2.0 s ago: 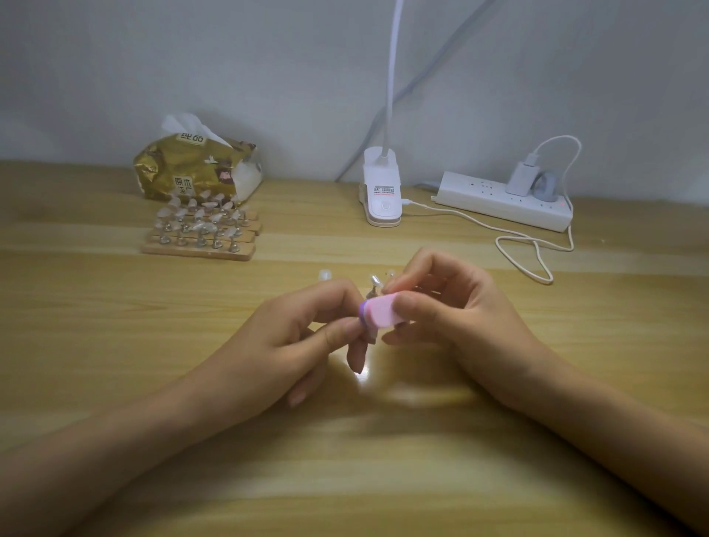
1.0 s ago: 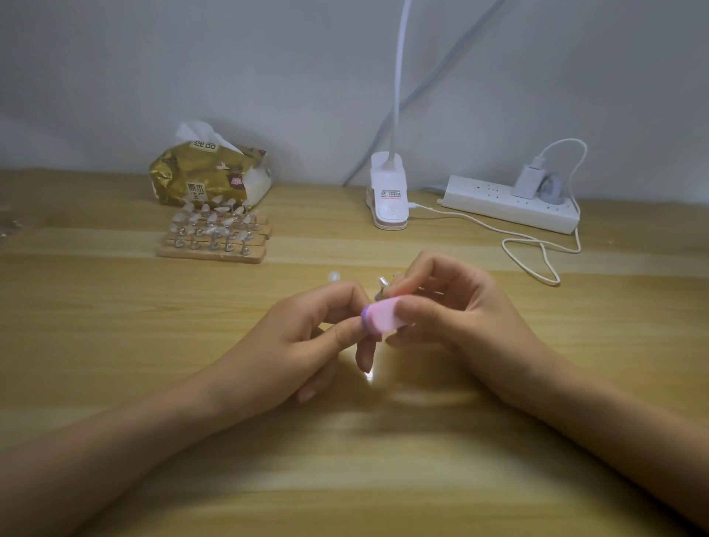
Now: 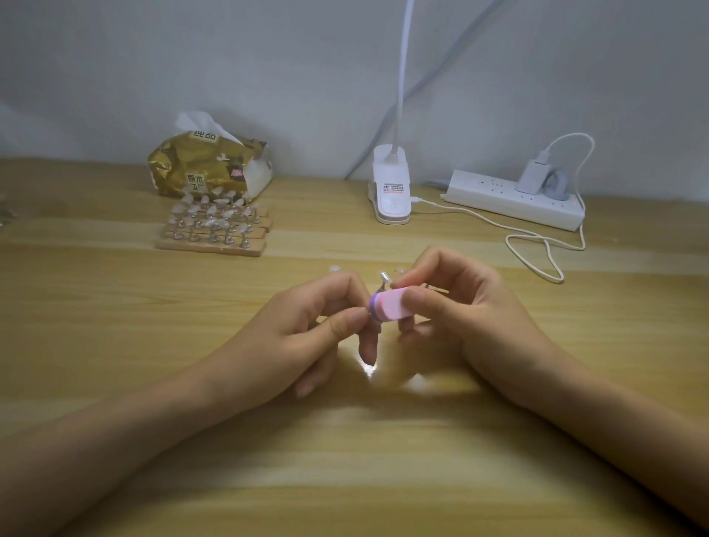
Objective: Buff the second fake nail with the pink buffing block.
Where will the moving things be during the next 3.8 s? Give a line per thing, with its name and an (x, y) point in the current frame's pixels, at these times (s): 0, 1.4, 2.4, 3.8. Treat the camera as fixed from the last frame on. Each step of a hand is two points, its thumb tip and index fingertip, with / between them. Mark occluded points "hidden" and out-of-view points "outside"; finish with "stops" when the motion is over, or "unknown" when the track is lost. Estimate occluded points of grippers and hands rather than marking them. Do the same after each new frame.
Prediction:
pink buffing block: (392, 304) (380, 331) (394, 319) (434, 258)
fake nail on metal stand: (374, 318) hidden (371, 319) (330, 234)
left hand: (370, 314)/(368, 331) (376, 314)/(371, 334) (374, 313)/(370, 333) (339, 243)/(340, 238)
right hand: (388, 305)/(405, 302) (377, 322)/(393, 309) (384, 317)/(406, 304) (448, 253)/(456, 259)

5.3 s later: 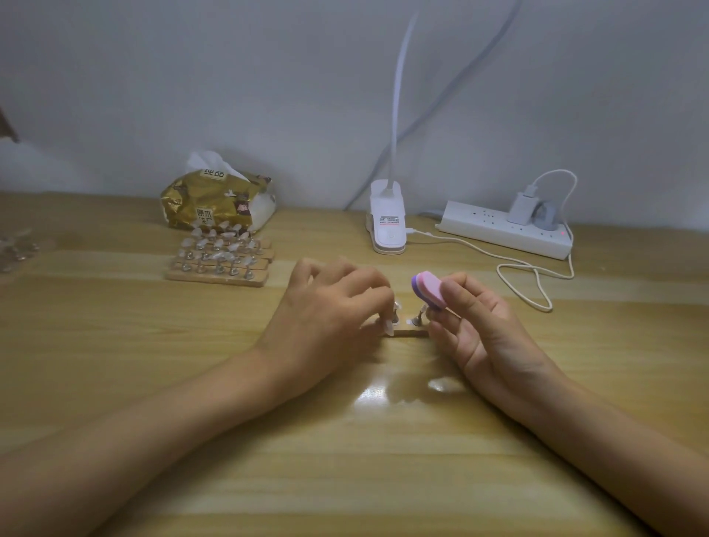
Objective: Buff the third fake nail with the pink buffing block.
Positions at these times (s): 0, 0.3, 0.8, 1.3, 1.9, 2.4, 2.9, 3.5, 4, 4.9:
pink buffing block: (430, 290) (414, 309) (383, 341) (382, 337) (383, 334) (386, 334) (395, 321) (369, 358) (373, 350) (366, 359)
fake nail on metal stand: hidden (360, 337) (362, 351) (358, 339) (365, 350) (369, 353) (370, 359) hidden hidden hidden
left hand: (389, 319)/(382, 319) (367, 351)/(364, 345) (363, 355)/(376, 358) (372, 350)/(367, 351) (369, 354)/(368, 360) (368, 361)/(367, 365) (371, 362)/(373, 368) (380, 365)/(371, 374) (368, 357)/(368, 367) (374, 363)/(364, 373)
right hand: (443, 285)/(448, 290) (420, 307)/(429, 303) (384, 342)/(397, 338) (383, 339)/(393, 332) (385, 339)/(399, 337) (390, 338)/(405, 335) (389, 336)/(413, 326) (375, 351)/(390, 345) (379, 346)/(394, 344) (369, 352)/(384, 347)

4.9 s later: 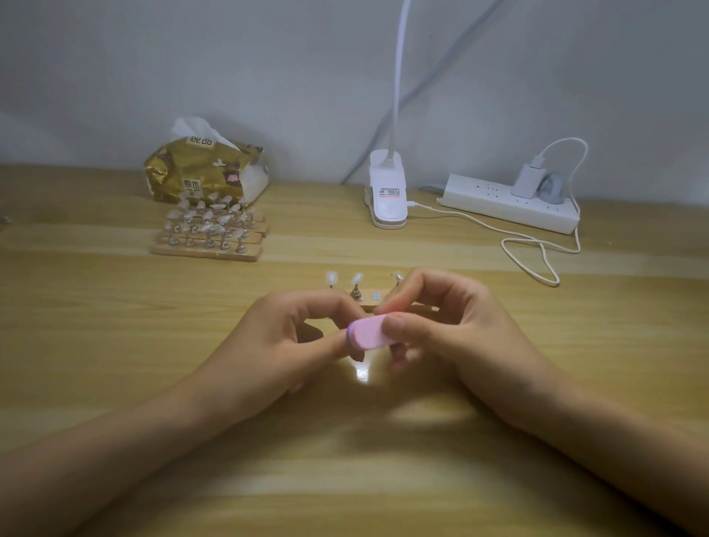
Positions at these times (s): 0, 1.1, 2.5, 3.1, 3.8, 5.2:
pink buffing block: (370, 332) (383, 316) (376, 326) (393, 305) (384, 319) (404, 311)
fake nail on metal stand: hidden (370, 334) hidden (372, 324) (368, 327) (369, 318)
left hand: (379, 336)/(368, 348) (372, 337)/(367, 343) (376, 333)/(373, 342) (367, 323)/(374, 336) (365, 320)/(372, 330) (373, 329)/(368, 322)
right hand: (374, 325)/(390, 320) (376, 320)/(398, 318) (379, 326)/(397, 318) (397, 307)/(410, 305) (385, 317)/(403, 313) (412, 306)/(421, 302)

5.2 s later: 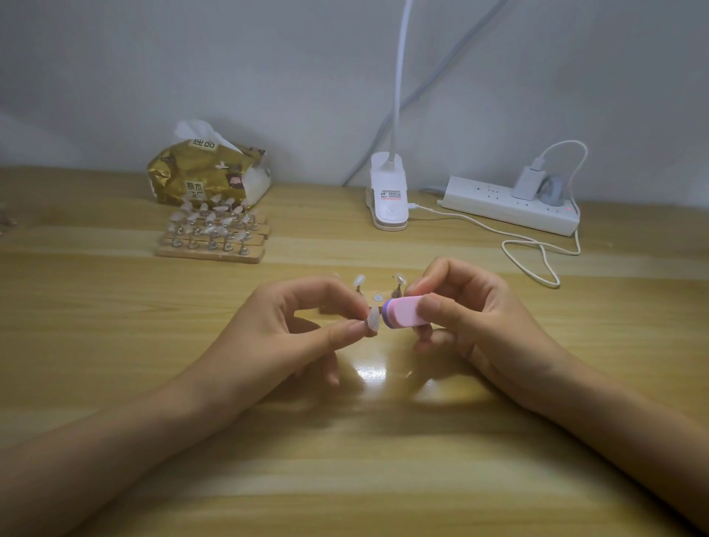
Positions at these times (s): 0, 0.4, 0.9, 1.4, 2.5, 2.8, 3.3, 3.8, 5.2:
pink buffing block: (405, 312) (379, 330) (372, 334) (371, 336) (394, 307) (379, 327) (379, 323) (381, 327) (387, 320)
left hand: (375, 330)/(370, 324) (375, 335)/(357, 332) (372, 340)/(359, 340) (378, 340)/(358, 337) (376, 331)/(369, 333) (376, 337)/(369, 340) (374, 337)/(367, 339) (386, 340)/(368, 340) (371, 333)/(367, 338)
right hand: (413, 307)/(422, 304) (382, 323)/(396, 316) (374, 332)/(392, 321) (376, 331)/(393, 320) (393, 316)/(408, 311) (380, 327)/(401, 322) (380, 326)/(402, 318) (380, 328)/(396, 319) (386, 317)/(404, 310)

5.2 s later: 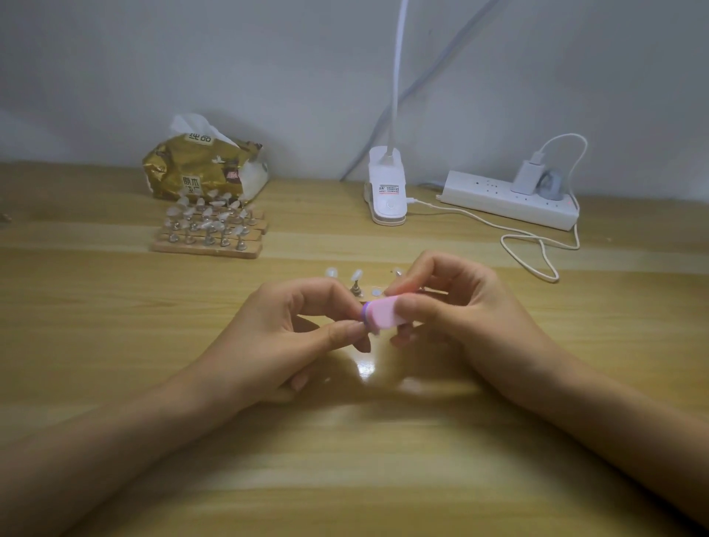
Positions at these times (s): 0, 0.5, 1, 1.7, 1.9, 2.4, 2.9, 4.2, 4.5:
pink buffing block: (384, 313) (391, 300) (365, 333) (378, 316) (390, 300) (389, 305) (390, 304) (383, 316) (374, 325)
right hand: (383, 311)/(402, 304) (388, 305)/(411, 300) (373, 330)/(390, 321) (377, 321)/(399, 312) (385, 306)/(402, 301) (384, 308)/(397, 305) (387, 306)/(397, 302) (377, 329)/(392, 313) (377, 325)/(389, 316)

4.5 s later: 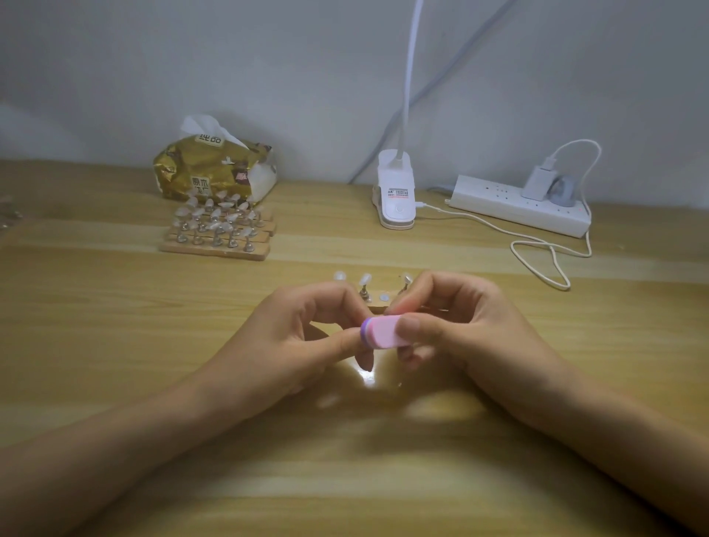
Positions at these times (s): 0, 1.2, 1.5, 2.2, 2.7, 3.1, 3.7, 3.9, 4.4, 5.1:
pink buffing block: (383, 331) (386, 329) (399, 306) (404, 315) (401, 309) (391, 321) (397, 308) (386, 333) (400, 316) (409, 297)
fake nail on metal stand: hidden hidden (382, 329) (383, 327) (382, 330) (380, 336) (376, 325) (377, 324) (378, 320) (374, 315)
left hand: (381, 334)/(371, 344) (384, 332)/(373, 341) (377, 332)/(370, 342) (382, 329)/(368, 336) (378, 333)/(374, 341) (384, 338)/(373, 345) (379, 325)/(369, 336) (378, 325)/(367, 335) (381, 322)/(366, 334) (372, 321)/(362, 330)
right hand: (386, 332)/(399, 322) (384, 334)/(404, 321) (395, 318)/(418, 303) (395, 324)/(419, 308) (393, 322)/(418, 307) (387, 325)/(410, 313) (394, 312)/(416, 305) (385, 332)/(408, 318) (394, 328)/(427, 309) (405, 309)/(433, 299)

